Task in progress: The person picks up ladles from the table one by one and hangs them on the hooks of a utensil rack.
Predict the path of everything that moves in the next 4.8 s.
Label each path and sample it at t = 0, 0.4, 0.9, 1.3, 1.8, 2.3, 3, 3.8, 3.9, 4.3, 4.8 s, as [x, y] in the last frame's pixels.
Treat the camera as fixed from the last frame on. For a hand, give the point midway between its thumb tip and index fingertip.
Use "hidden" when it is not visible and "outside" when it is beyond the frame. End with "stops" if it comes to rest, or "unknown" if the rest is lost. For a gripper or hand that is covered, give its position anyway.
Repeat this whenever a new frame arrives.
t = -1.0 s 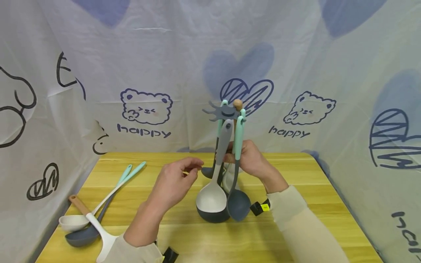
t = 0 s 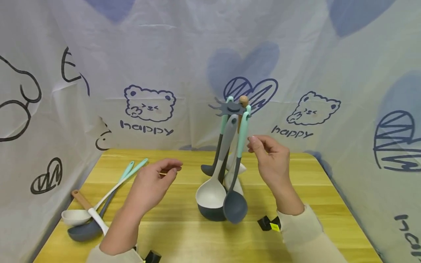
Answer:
white ladle with wooden handle: [99, 222] [99, 222] [99, 222] [104, 225] [104, 225] [115, 210] [133, 184] [176, 165] [181, 165] [191, 164] [193, 165]
left hand: [179, 164] [146, 161] [100, 188] [95, 197] [95, 198] unknown
right hand: [245, 139] [239, 145] [234, 146] stops

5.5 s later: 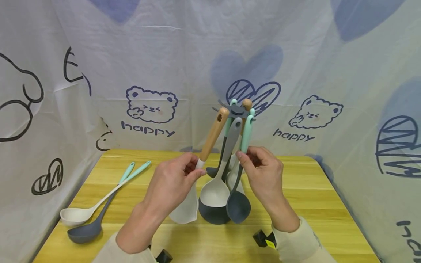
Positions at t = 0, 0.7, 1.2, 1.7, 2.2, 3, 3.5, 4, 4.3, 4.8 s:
white ladle with wooden handle: [199, 167] [202, 160] [207, 156] stops
white ladle with mint handle: [109, 194] [109, 194] [109, 194] [109, 194] [109, 194] [109, 194] [121, 185] [121, 185] [121, 185] [124, 182]
left hand: [202, 168] [204, 160] [208, 156] [208, 159] [190, 162] [125, 179] [120, 186] [118, 188] [118, 187] [120, 181]

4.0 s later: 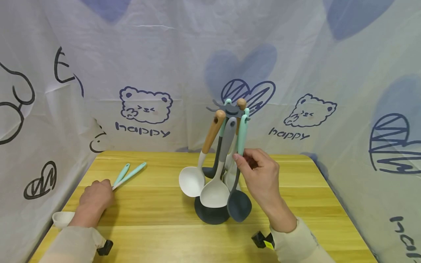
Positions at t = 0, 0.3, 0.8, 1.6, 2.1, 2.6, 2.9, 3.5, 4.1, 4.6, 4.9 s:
white ladle with mint handle: [114, 188] [115, 188] [117, 184] [144, 158] [158, 157] [166, 157] [168, 155] [173, 154] [178, 153] [180, 152] [185, 151]
left hand: [112, 190] [113, 189] [115, 183] [148, 159] [163, 158] [170, 158] [173, 157] [176, 156] [181, 155] [183, 154] [187, 154]

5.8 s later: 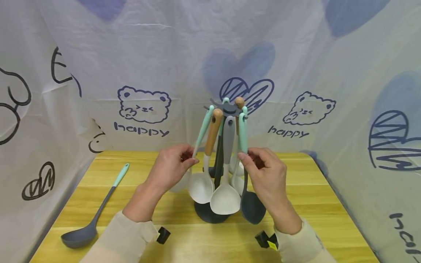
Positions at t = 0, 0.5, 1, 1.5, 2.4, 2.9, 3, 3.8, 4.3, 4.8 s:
dark grey ladle with mint handle: [102, 207] [102, 207] [102, 207] [102, 207] [104, 205] [104, 204] [104, 203] [106, 199] [114, 188] [140, 165]
left hand: [195, 157] [197, 157] [191, 157] [152, 163] [112, 195] [112, 198] [112, 198] [109, 195] [122, 184] [148, 164]

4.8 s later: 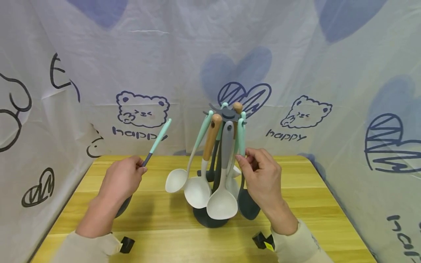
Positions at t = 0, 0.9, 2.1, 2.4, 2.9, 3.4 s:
dark grey ladle with mint handle: [140, 170] [174, 148] [182, 145] [186, 142] [191, 142] [195, 142]
left hand: [147, 168] [177, 147] [185, 144] [188, 140] [193, 141] [196, 144]

